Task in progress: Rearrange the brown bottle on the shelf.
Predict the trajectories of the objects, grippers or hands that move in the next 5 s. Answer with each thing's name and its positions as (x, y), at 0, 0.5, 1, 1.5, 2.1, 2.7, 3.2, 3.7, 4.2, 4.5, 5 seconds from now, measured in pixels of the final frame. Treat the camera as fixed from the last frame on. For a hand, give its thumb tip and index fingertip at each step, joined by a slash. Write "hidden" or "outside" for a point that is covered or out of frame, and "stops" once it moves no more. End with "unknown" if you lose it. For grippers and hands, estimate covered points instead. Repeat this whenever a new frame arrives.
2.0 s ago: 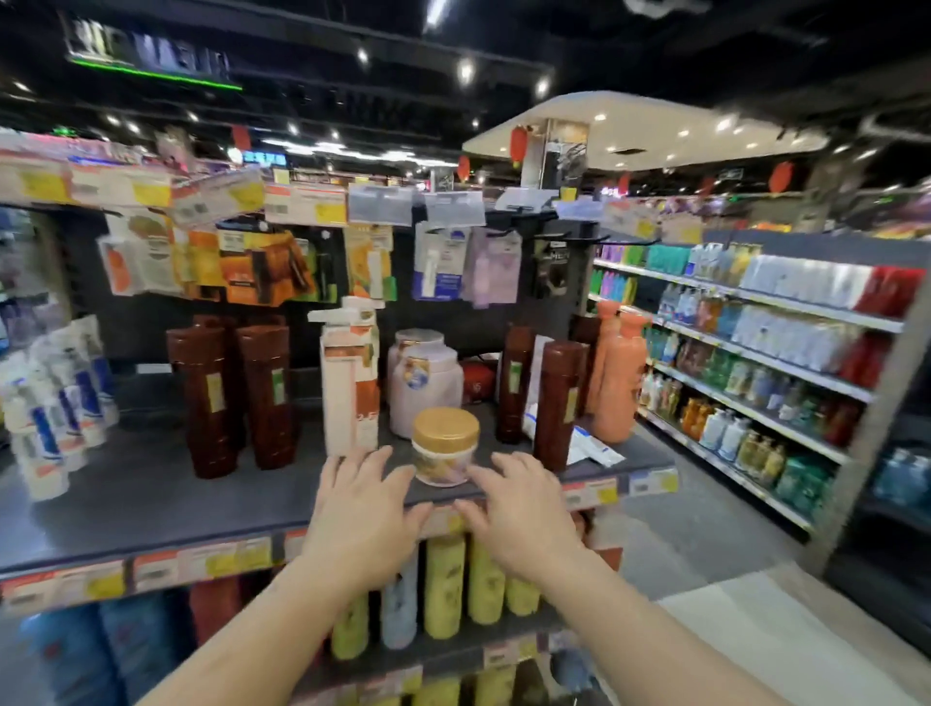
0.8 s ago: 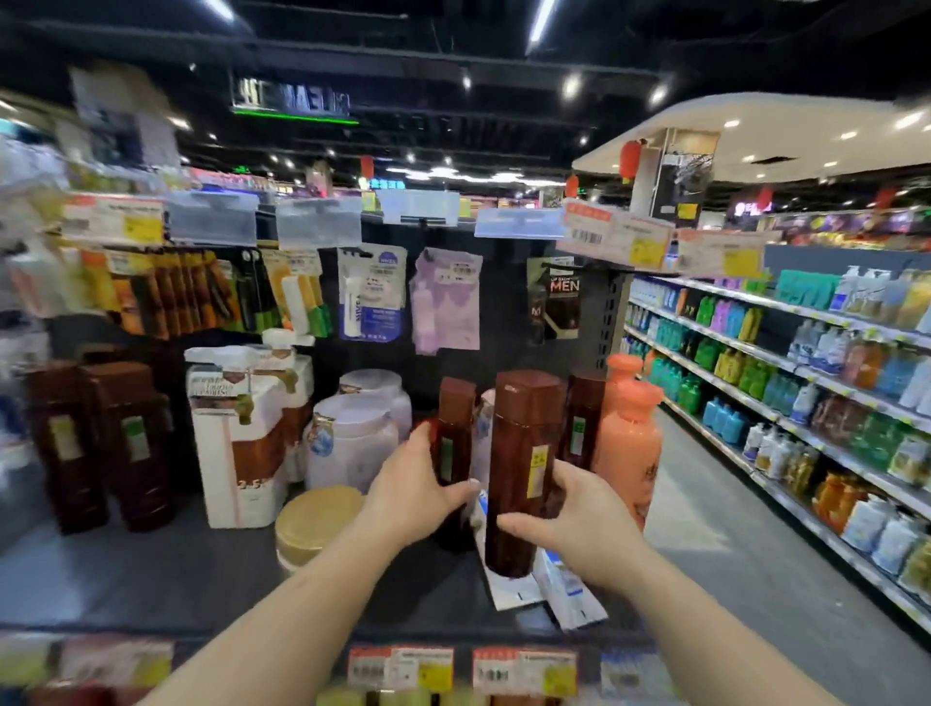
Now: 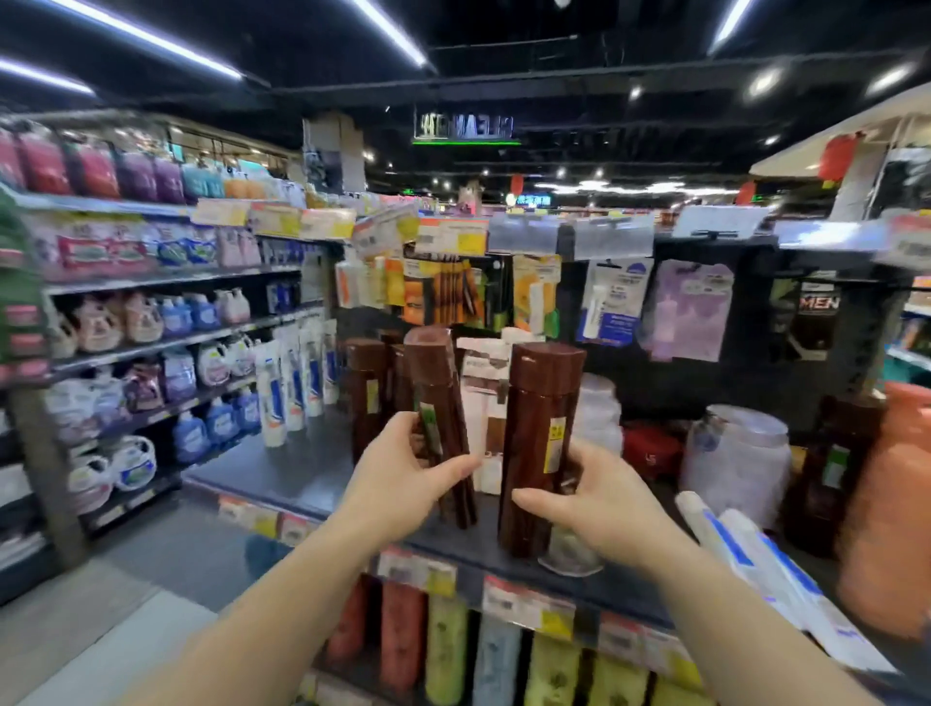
brown bottle with yellow sticker: (535, 448) (348, 436) (316, 410) (316, 409) (316, 406) (278, 375) (278, 375) (320, 404) (333, 404) stops
brown bottle with green sticker: (441, 425) (267, 419) (250, 410) (268, 402) (257, 410) (301, 414) (420, 430) (403, 428) (403, 425) stops
left hand: (477, 461)/(449, 432) (289, 452)/(276, 420) (272, 435)/(259, 408) (285, 423)/(277, 396) (279, 435)/(270, 407) (319, 446)/(308, 414) (345, 437)/(317, 441) (355, 467)/(341, 427) (363, 465)/(355, 432) stops
right hand: (514, 499)/(520, 464) (354, 476)/(374, 452) (318, 448)/(340, 428) (319, 475)/(345, 452) (329, 474)/(353, 451) (304, 493)/(334, 449) (395, 474)/(413, 446) (378, 479)/(409, 446) (382, 478)/(403, 451) (383, 477)/(403, 448) (387, 471)/(409, 443)

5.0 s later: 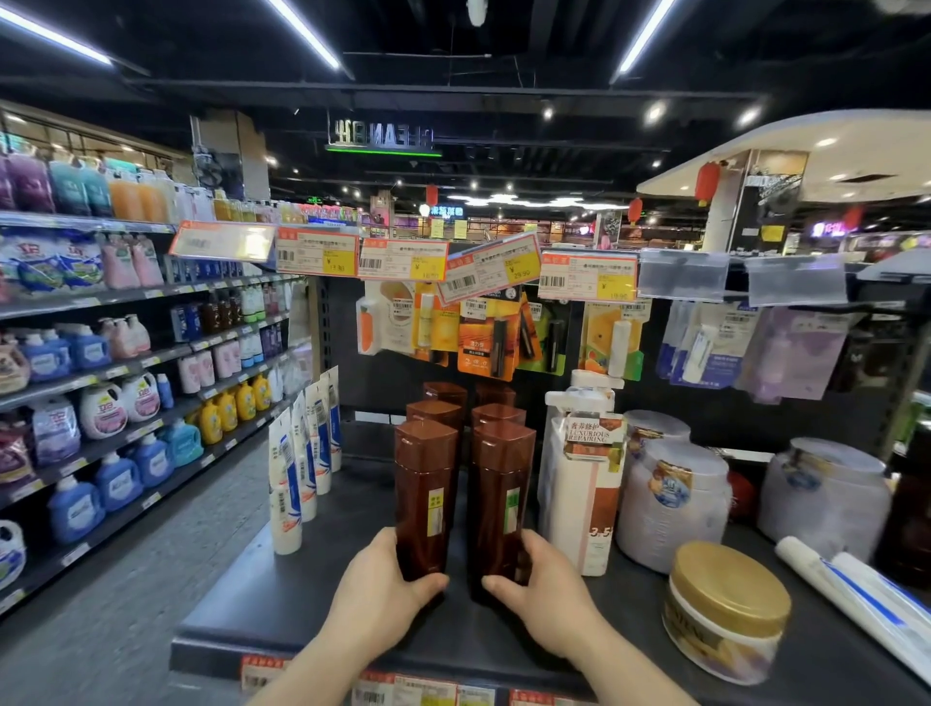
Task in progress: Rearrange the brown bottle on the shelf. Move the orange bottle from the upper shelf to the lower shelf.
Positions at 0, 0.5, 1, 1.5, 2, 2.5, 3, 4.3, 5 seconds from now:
brown bottle with yellow sticker: (425, 502) (427, 509) (423, 519) (423, 521) (426, 532) stops
left hand: (447, 576)/(419, 532) (451, 583)/(421, 534) (449, 599)/(426, 547) (449, 606)/(413, 536) (430, 590)/(374, 547) (501, 680)/(462, 610) outside/(828, 596) outside outside
right hand: (482, 575)/(496, 531) (481, 576)/(495, 526) (479, 578)/(492, 531) (484, 595)/(504, 541) (511, 596)/(529, 547) (538, 674)/(555, 619) outside outside outside

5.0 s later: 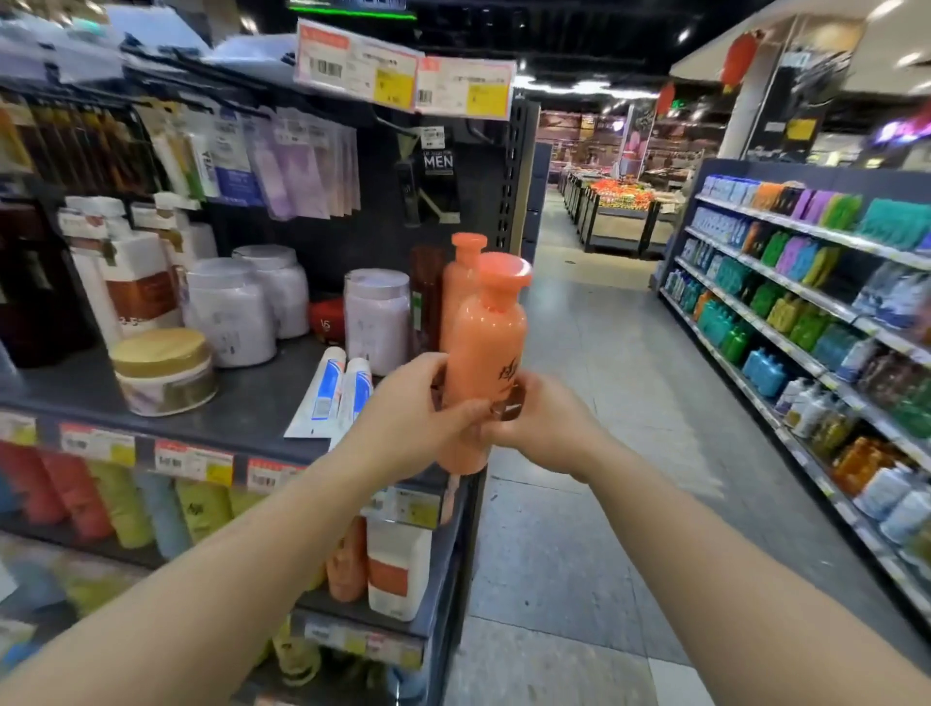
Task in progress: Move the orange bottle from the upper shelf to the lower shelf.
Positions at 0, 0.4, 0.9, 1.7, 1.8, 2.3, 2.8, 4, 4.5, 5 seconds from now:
orange bottle: (482, 361) (566, 394) (529, 495) (437, 508) (434, 508) (426, 506) (442, 494) stops
white pump bottle with brown label: (397, 568) (397, 568) (397, 568) (397, 568) (397, 568) (397, 568) (428, 548) (526, 549) (254, 394) (233, 333)
left hand: (488, 402)/(472, 370) (575, 429)/(564, 397) (540, 522)/(505, 500) (459, 579)/(423, 547) (455, 580)/(416, 547) (445, 584)/(404, 555) (421, 572)/(410, 557) (534, 568)/(469, 502) (217, 363)/(233, 325) (202, 289)/(207, 277)
right hand: (468, 429)/(475, 388) (561, 448)/(555, 415) (526, 538)/(525, 501) (442, 544)/(436, 512) (439, 545)/(432, 512) (427, 536)/(431, 514) (412, 560)/(428, 517) (592, 563)/(509, 471) (255, 367)/(260, 285) (216, 301)/(241, 262)

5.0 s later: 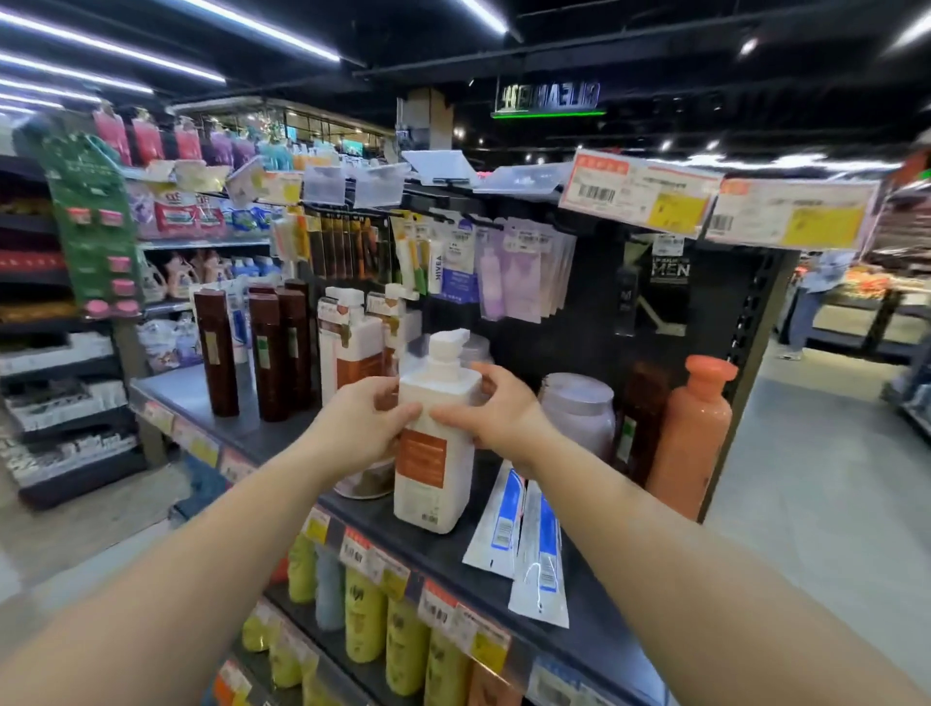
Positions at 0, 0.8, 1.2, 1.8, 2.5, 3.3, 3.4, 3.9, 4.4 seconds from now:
orange bottle: (689, 440) (689, 440) (691, 457) outside outside outside outside outside outside
left hand: (420, 397)/(423, 382) (697, 479)/(654, 433) (747, 528)/(703, 483) outside outside outside outside outside outside
right hand: (431, 411)/(456, 369) (695, 453)/(745, 404) (688, 447)/(698, 413) outside/(878, 694) outside outside outside outside outside

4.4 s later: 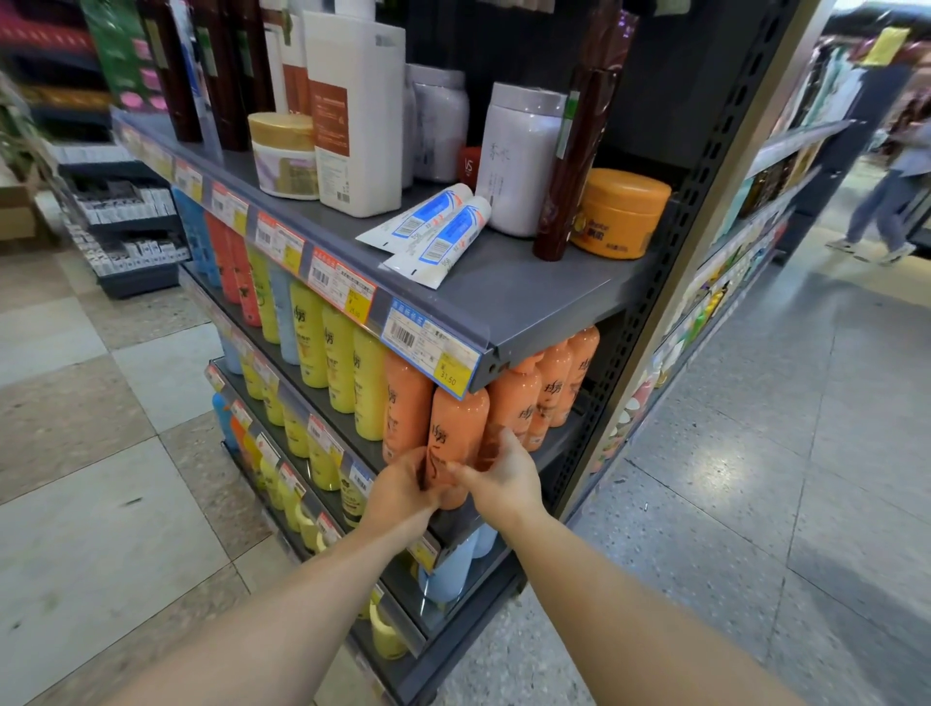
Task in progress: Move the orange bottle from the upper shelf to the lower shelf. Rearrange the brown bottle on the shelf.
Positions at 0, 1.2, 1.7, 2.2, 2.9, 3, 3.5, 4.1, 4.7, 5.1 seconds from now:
brown bottle with green sticker: (582, 134) (582, 134) (582, 134) (559, 102) (114, 20) (116, 22) (161, 49) (181, 65) (193, 74) (203, 77)
orange bottle: (455, 441) (507, 424) hidden hidden hidden hidden hidden hidden hidden hidden
left hand: (454, 490)/(450, 465) (534, 314)/(487, 270) (494, 205)/(487, 171) (469, 143)/(481, 103) (97, 66)/(137, 47) (82, 58)/(119, 47) (137, 86)/(153, 72) (172, 108)/(184, 81) (164, 109)/(178, 88) (159, 107)/(176, 89)
right hand: (445, 466)/(471, 434) (564, 305)/(558, 271) (544, 184)/(617, 168) (500, 155)/(552, 122) (91, 87)/(107, 50) (86, 69)/(113, 39) (146, 87)/(164, 59) (159, 116)/(178, 96) (169, 122)/(195, 106) (178, 125)/(202, 108)

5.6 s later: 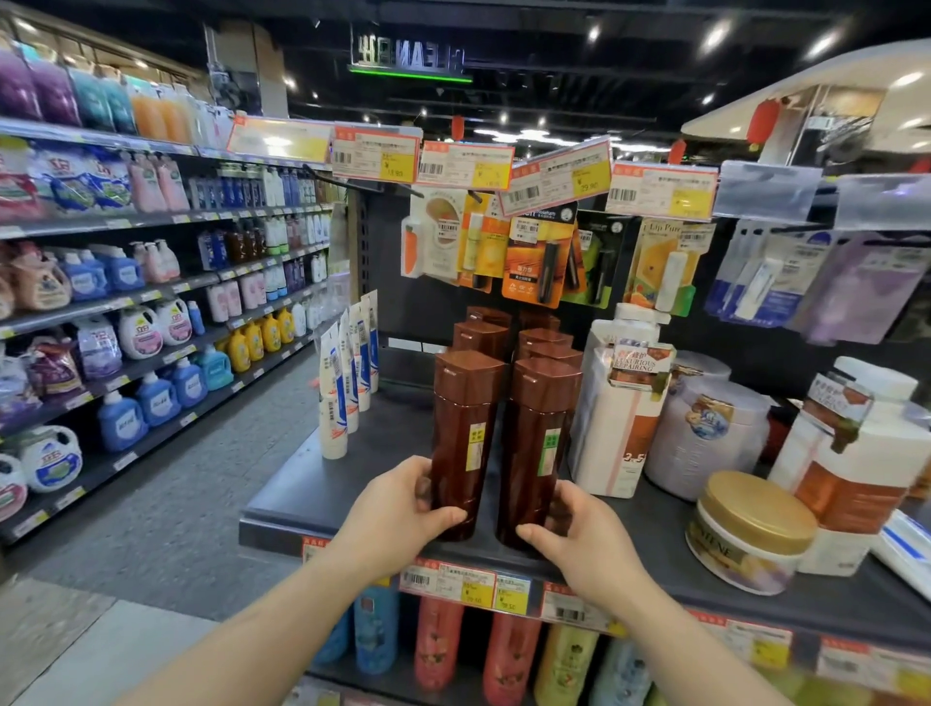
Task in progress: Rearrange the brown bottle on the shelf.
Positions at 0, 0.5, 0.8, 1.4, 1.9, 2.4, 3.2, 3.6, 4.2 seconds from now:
brown bottle with pale yellow sticker: (480, 338) (480, 338) (480, 338) (480, 338) (463, 380) (451, 389) (466, 387) (467, 384) (479, 360)
left hand: (466, 513)/(454, 473) (427, 407)/(417, 377) (443, 412)/(433, 381) (451, 447)/(445, 412) (461, 457)/(461, 440) (447, 466)/(455, 445) (457, 463)/(472, 443) (454, 464)/(468, 440) (464, 533)/(469, 489)
right hand: (520, 529)/(524, 490) (534, 507)/(562, 468) (537, 459)/(576, 418) (546, 487)/(585, 446) (536, 479)/(572, 441) (523, 474)/(564, 436) (514, 485)/(545, 453) (517, 489)/(545, 456) (506, 526)/(538, 492)

